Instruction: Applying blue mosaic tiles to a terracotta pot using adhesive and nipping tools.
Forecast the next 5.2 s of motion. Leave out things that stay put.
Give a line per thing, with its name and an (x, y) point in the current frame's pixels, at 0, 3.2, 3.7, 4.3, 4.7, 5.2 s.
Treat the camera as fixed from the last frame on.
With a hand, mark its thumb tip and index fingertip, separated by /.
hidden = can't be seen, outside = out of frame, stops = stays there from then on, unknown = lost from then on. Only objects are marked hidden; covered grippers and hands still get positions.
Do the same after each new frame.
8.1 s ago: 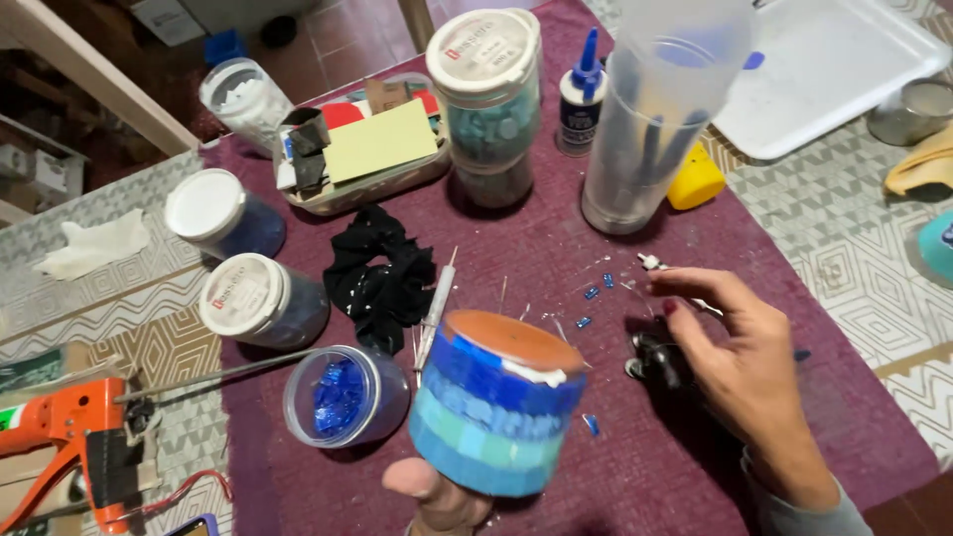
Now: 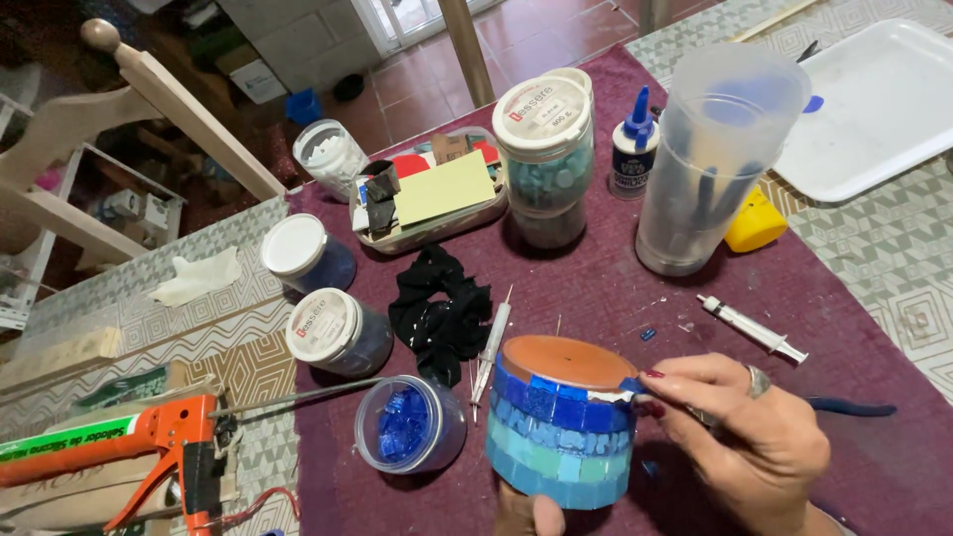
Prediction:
terracotta pot with blue mosaic: hidden hidden hidden (573, 382) (569, 336) (566, 348)
small blue mosaic tile: (631, 386) hidden (678, 373) stops
right hand: (658, 414)/(657, 382) (665, 360)/(645, 345) (604, 403)/(604, 411) (641, 450)/(617, 395) (616, 405)/(597, 348) (599, 413)/(592, 380)

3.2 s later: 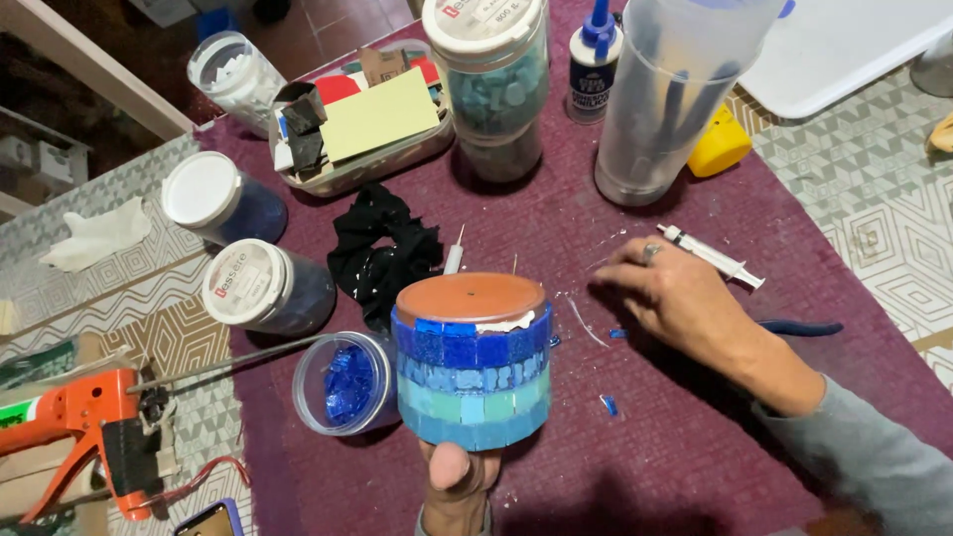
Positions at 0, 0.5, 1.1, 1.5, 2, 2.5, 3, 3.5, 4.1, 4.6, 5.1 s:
terracotta pot with blue mosaic: hidden hidden (525, 336) (521, 284) (518, 298) (500, 312) stops
blue-handled tile nippers: (782, 329) (782, 329) (782, 329) (782, 329) (782, 329) (782, 329) (782, 329) (782, 329) (711, 347) (782, 360) (782, 362)
small blue mosaic tile: hidden (635, 315) (635, 315) (635, 315) (635, 315) (635, 315) (635, 315) (635, 315) hidden hidden (671, 325)
right hand: (623, 303)/(602, 288) (560, 351)/(560, 359) (597, 398)/(574, 342) (572, 353)/(552, 295) (555, 362)/(548, 327) (566, 394)/(559, 324) (565, 432)/(558, 356) (734, 412)/(734, 355) (770, 429)/(773, 315) (825, 428)/(840, 372) (804, 469)/(733, 429)

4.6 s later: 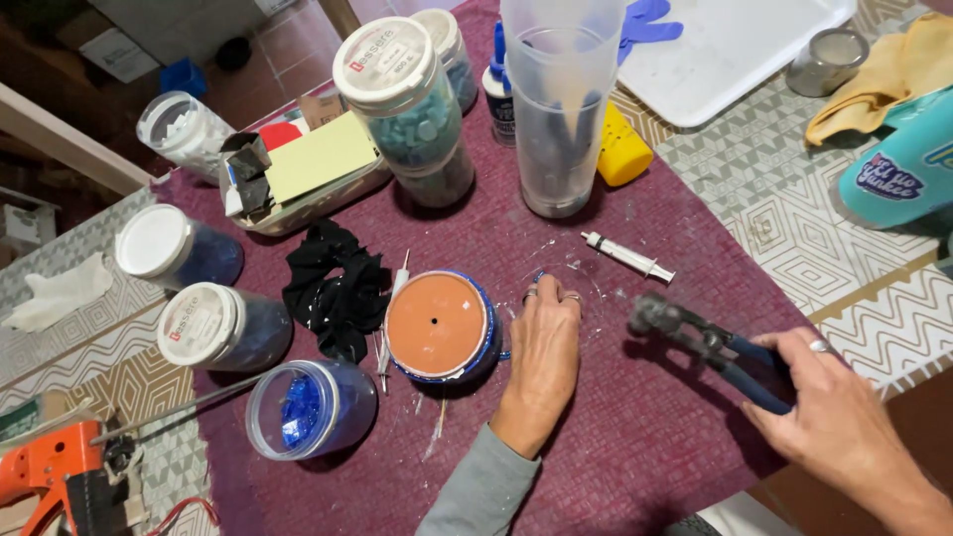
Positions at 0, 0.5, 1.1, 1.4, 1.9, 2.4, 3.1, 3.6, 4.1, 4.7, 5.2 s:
blue-handled tile nippers: (706, 344) (698, 345) (686, 359) (669, 374) (652, 381) (654, 374) (652, 373) (638, 386) (633, 385) stops
small blue mosaic tile: hidden (593, 321) (602, 336) (590, 333) (587, 328) (604, 338) (588, 336) (579, 333) (571, 326) stops
left hand: (563, 321)/(571, 310) (566, 318)/(593, 308) (596, 358)/(596, 315) (595, 352)/(591, 336) (589, 349)/(586, 317) (591, 363)/(595, 340) (586, 352)/(587, 339) (577, 349)/(571, 335) (568, 342)/(566, 334) stops
right hand: (753, 404)/(761, 350) (730, 442)/(672, 413) (713, 466)/(656, 427) (708, 485)/(647, 427) (680, 465)/(640, 418) (682, 468)/(635, 425) (691, 467)/(636, 404) (655, 416)/(615, 437) (649, 410)/(608, 433) (655, 425)/(608, 437) (651, 413)/(609, 431)

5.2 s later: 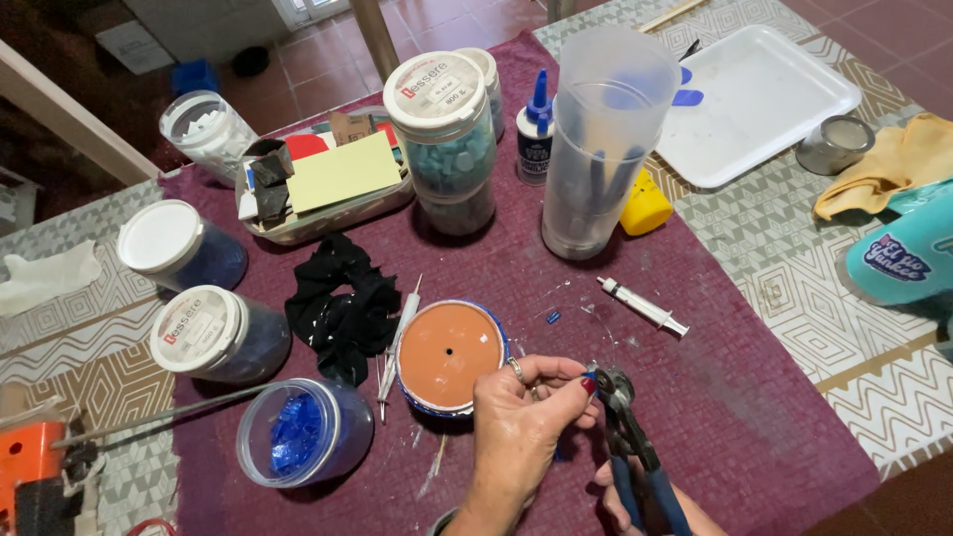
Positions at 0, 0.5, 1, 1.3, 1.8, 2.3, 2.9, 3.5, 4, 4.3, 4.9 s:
right hand: (646, 465)/(600, 481) (640, 502)/(599, 486) (627, 501)/(596, 490) (628, 494)/(589, 483) (626, 517)/(600, 502) (593, 473)/(586, 493) (613, 501)/(593, 491) (586, 480)/(616, 519) (601, 478)/(578, 494) (600, 477)/(577, 494) (625, 523)/(568, 481)

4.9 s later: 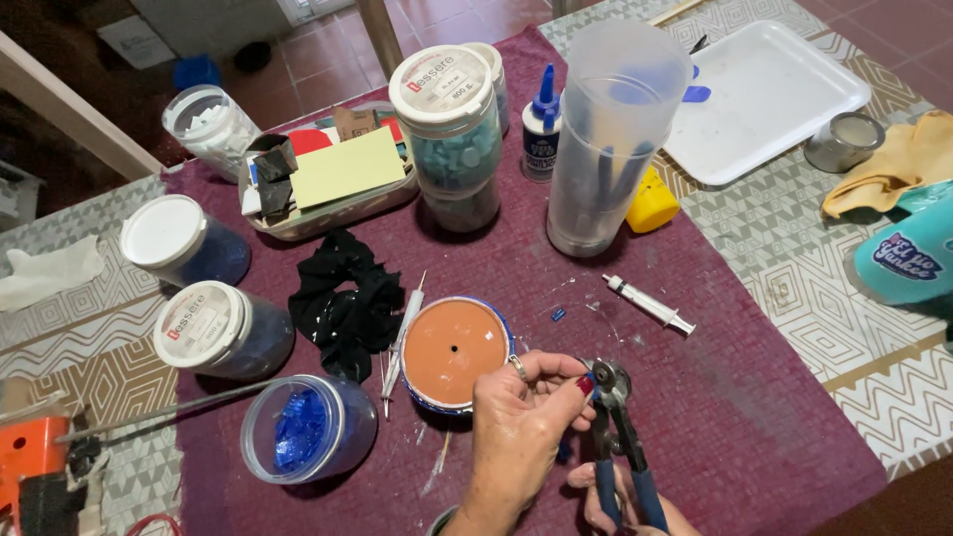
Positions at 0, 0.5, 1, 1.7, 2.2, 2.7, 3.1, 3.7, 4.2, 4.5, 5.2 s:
blue-handled tile nippers: (616, 433) (616, 431) (636, 428) stops
left hand: (582, 389)/(586, 380) (585, 388)/(585, 373) (579, 381)/(585, 367) (591, 398)/(595, 367) stops
right hand: (630, 522)/(572, 479) (638, 517)/(571, 479) (656, 522)/(596, 463) (674, 522)/(592, 468) (606, 466)/(603, 494) (648, 518)/(593, 481) (645, 510)/(592, 471) (632, 500)/(595, 474) (637, 485)/(598, 480) (631, 482)/(593, 474) (620, 469)/(606, 483)

